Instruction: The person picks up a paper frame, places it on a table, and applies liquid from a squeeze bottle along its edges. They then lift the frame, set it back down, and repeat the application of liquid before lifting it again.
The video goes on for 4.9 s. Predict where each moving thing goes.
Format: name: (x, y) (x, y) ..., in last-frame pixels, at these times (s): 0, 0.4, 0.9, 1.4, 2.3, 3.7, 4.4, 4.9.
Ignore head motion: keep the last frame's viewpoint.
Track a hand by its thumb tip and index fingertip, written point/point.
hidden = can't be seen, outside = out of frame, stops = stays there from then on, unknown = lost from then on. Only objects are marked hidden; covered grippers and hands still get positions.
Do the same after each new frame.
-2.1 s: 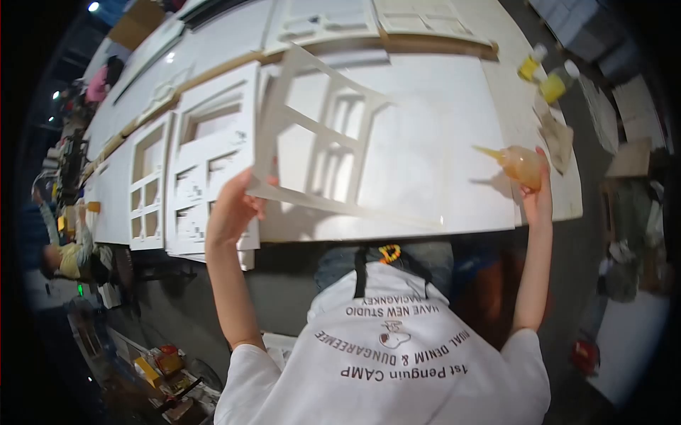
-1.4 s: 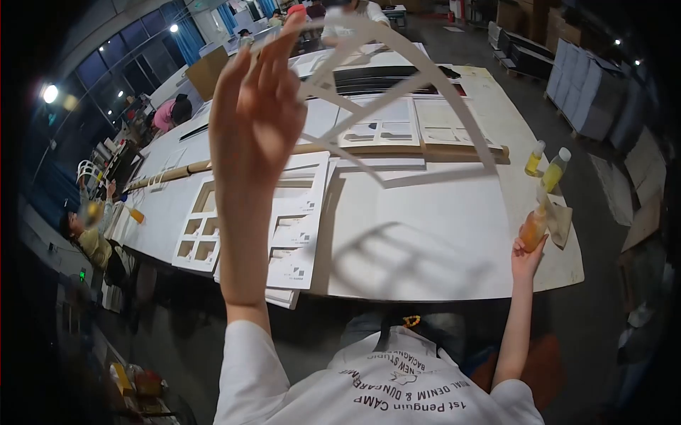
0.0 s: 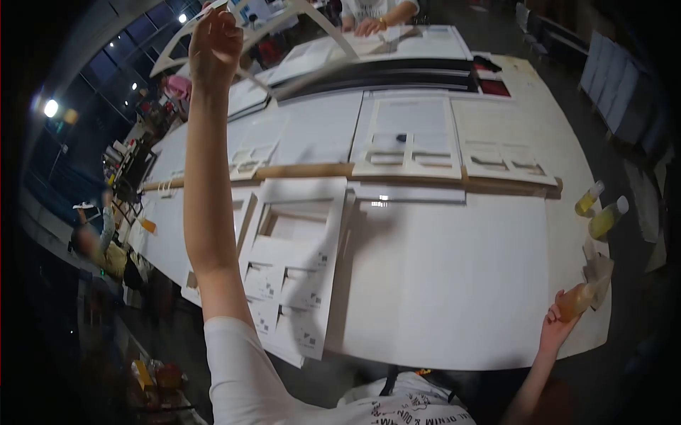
squeeze bottle of amber glue: (576, 301) (575, 301) (578, 300) (576, 299) (576, 296) (562, 292) (548, 290) (550, 292)
white paper frame with cutouts: (253, 37) (316, 132) (321, 133) (314, 143) stops
white paper frame with cutouts: (292, 255) (292, 255) (292, 255) (292, 255) (290, 264) (409, 307) (289, 260) (285, 257)
left hand: (207, 19)/(211, 7) (291, 149)/(293, 143) (309, 154)/(310, 151) (286, 220)/(288, 205) (266, 356)/(270, 347) (350, 349)/(350, 348) (258, 343)/(263, 341) (261, 348)/(266, 338)
right hand: (580, 305)/(571, 290) (578, 305)/(568, 290) (579, 305)/(569, 290) (580, 304)/(570, 288) (581, 304)/(568, 288) (582, 300)/(567, 287) (560, 300)/(546, 288) (559, 303)/(546, 286)

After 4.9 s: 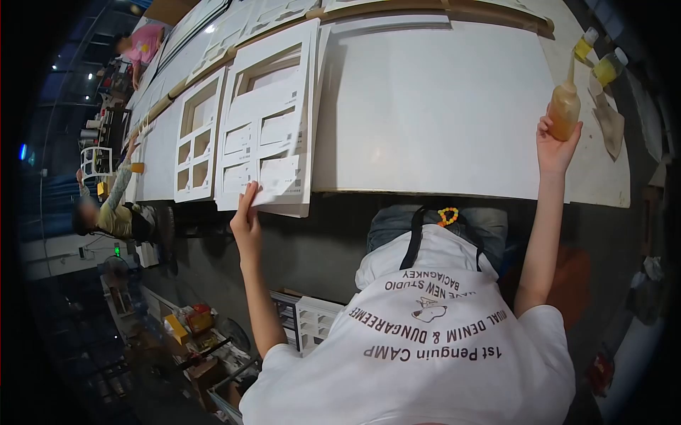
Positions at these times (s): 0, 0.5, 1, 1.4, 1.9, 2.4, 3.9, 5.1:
squeeze bottle of amber glue: (564, 109) (568, 109) (618, 94) (543, 34) (518, 28) (533, 40) (549, 54) (541, 61)
white paper frame with cutouts: (268, 112) (241, 60) (478, 161) (482, 154) (485, 152) (493, 150) stops
left hand: (251, 205)/(254, 187) (222, 160)/(222, 142) (408, 187)/(418, 180) (407, 195)/(423, 204) (419, 201)/(430, 213) (436, 201)/(446, 213) (441, 199)/(449, 213) (442, 197)/(448, 214)

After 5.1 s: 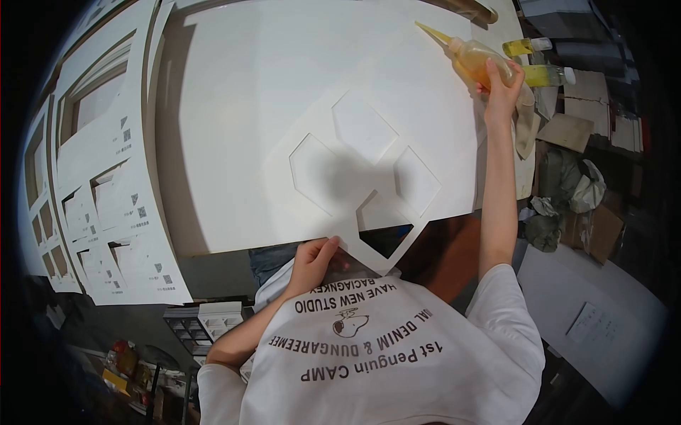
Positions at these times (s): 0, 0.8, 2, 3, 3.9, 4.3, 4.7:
squeeze bottle of amber glue: (478, 64) (430, 106) (362, 193) (462, 175) (421, 213) (426, 216) (476, 200)
white paper frame with cutouts: (387, 149) (387, 147) (373, 141) (377, 138) (374, 142) (372, 145) (347, 130)
left hand: (336, 239)/(345, 254) (336, 239)/(348, 251) (343, 247)/(353, 253) (346, 251)/(351, 253) (348, 253)/(353, 250) (353, 255)/(357, 254) (333, 245)/(340, 256)
right hand: (489, 61)/(504, 63) (442, 104)/(462, 94) (364, 200)/(390, 176) (478, 176)/(492, 167) (426, 216)/(448, 199) (424, 225)/(449, 207) (493, 210)/(499, 195)

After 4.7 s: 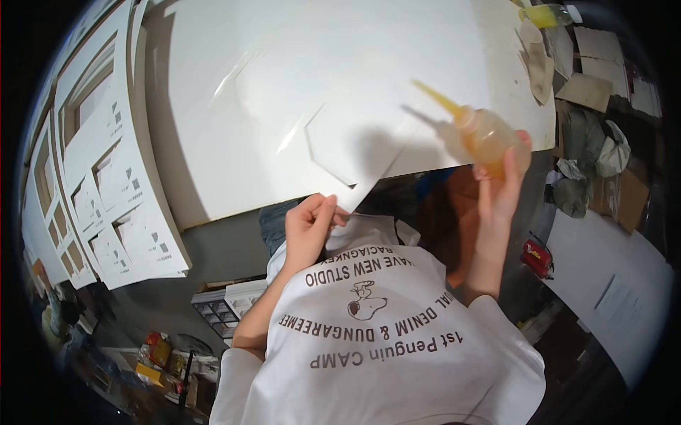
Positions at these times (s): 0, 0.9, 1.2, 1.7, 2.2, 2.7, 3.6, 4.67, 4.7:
squeeze bottle of amber glue: (490, 138) (511, 103) (487, 134) (426, 197) (423, 211) (402, 120) (323, 25) (342, 166) (342, 172)
white paper frame with cutouts: (335, 76) (340, 63) (336, 66) (330, 70) (325, 72) (380, 112) (358, 112) stops
left hand: (333, 199)/(343, 212) (315, 199)/(330, 212) (320, 199)/(334, 213) (317, 197)/(330, 215) (313, 198)/(330, 215) (280, 213)/(285, 235) (297, 234)/(316, 222) (299, 233)/(305, 205) (300, 233)/(305, 206)
right hand: (510, 147)/(516, 133) (524, 103)/(538, 99) (498, 135)/(514, 123) (432, 202)/(452, 176) (433, 217)/(452, 187) (413, 124)/(426, 81) (323, 18)/outside (348, 176)/(347, 136) (349, 183)/(347, 144)

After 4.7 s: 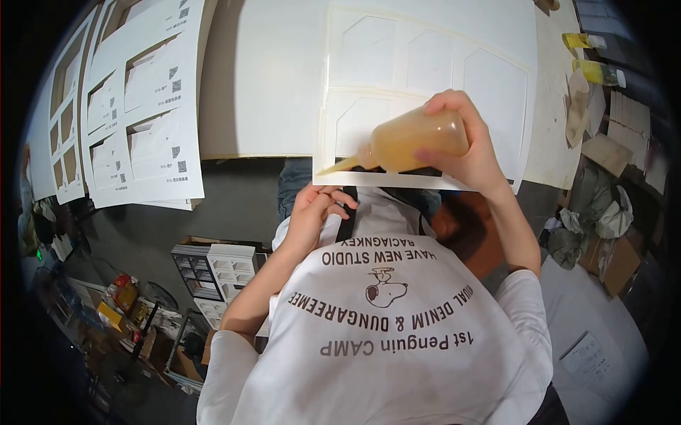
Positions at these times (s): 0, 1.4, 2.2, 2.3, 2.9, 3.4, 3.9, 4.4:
squeeze bottle of amber glue: (415, 139) (486, 21) (438, 125) (450, 117) (531, 82) (523, 62) (486, 131) (477, 158)
white paper frame with cutouts: (428, 96) (399, 74) (400, 77) (400, 77) (408, 70) stops
left hand: (332, 196)/(343, 171) (245, 116)/(288, 123) (246, 115)/(291, 123) (246, 116)/(291, 124) (238, 100)/(282, 109) (237, 90)/(276, 104) stops
right hand: (417, 152)/(429, 114) (492, 15)/(508, 7) (441, 128)/(460, 99) (450, 125)/(469, 100) (548, 85)/(555, 75) (532, 61)/(541, 54) (491, 134)/(504, 115) (483, 162)/(502, 136)

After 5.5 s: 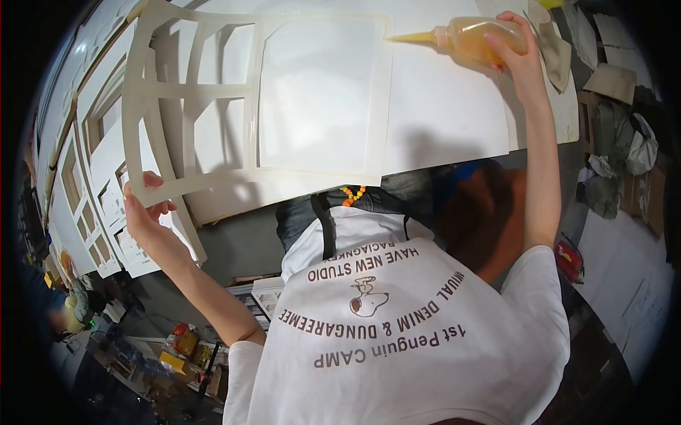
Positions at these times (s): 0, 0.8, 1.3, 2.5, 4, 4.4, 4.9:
squeeze bottle of amber glue: (481, 40) (482, 128) (515, 47) (525, 54) (514, 47) stops
white paper frame with cutouts: (253, 93) (251, 92) (245, 96) hidden outside outside outside
left hand: (127, 196)/(157, 183) (125, 196)/(153, 172) (90, 211)/(124, 165) unknown
right hand: (487, 36)/(495, 19) (487, 138)/(506, 109) (540, 58)/(521, 43) (545, 62)/(518, 45) (539, 54)/(509, 39) (537, 54)/(504, 36) (535, 57)/(500, 31)

